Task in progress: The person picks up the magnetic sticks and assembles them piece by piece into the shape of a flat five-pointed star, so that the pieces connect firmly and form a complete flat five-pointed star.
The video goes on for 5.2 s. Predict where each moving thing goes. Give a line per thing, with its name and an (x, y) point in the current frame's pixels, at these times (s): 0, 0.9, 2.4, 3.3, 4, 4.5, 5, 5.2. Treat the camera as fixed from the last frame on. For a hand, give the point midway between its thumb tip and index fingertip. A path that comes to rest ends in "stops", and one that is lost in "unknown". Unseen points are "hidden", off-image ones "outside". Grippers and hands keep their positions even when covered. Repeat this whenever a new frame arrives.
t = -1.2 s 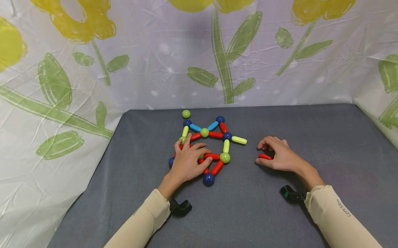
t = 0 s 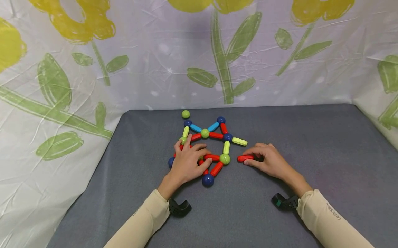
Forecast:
magnetic stick and ball star assembly: (205, 147) (207, 149) (182, 156) (172, 156) stops
red magnetic stick: (246, 158) (240, 161) (210, 170) (196, 173) stops
green magnetic ball: (186, 114) (186, 114) (186, 114) (186, 114) (186, 114) (187, 115) (211, 117) (222, 119)
left hand: (207, 156) (209, 158) (171, 156) (151, 152) (147, 149) (146, 150) (148, 150) (153, 150)
right hand: (238, 159) (243, 147) (223, 136) (203, 121) (186, 116) (182, 118) (203, 117) (212, 120)

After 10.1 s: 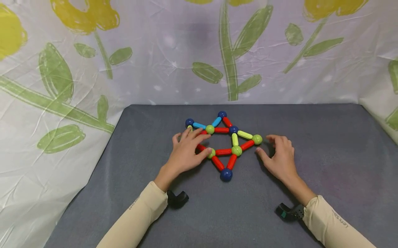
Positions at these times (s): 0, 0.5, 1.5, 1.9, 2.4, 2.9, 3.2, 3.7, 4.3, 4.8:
magnetic stick and ball star assembly: (217, 141) (218, 141) (226, 151) (226, 152) (232, 161) stops
red magnetic stick: (247, 145) (241, 138) (231, 124) (230, 126) (235, 133) stops
green magnetic ball: (257, 139) (260, 137) (225, 117) (224, 118) (229, 125) stops
left hand: (207, 142) (200, 138) (222, 171) (209, 145) (215, 153) (217, 156) (217, 156) (216, 155) (215, 154) (193, 148)
right hand: (255, 143) (227, 160) (250, 143) (241, 149) (238, 155) (237, 155) (237, 155) (239, 155) (241, 154) (259, 150)

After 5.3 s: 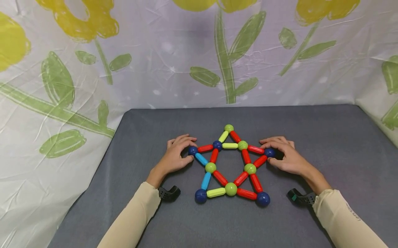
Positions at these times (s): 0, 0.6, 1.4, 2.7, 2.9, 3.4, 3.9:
left hand: (190, 153) (191, 152) (208, 155) (199, 149) stops
right hand: (258, 154) (252, 154) (243, 158) (249, 148) stops

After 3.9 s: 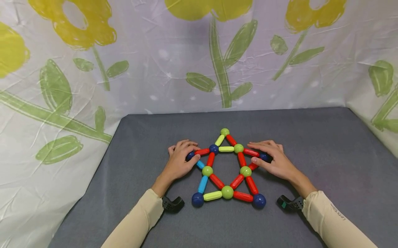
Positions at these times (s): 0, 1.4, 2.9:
left hand: (196, 153) (196, 152) (187, 156)

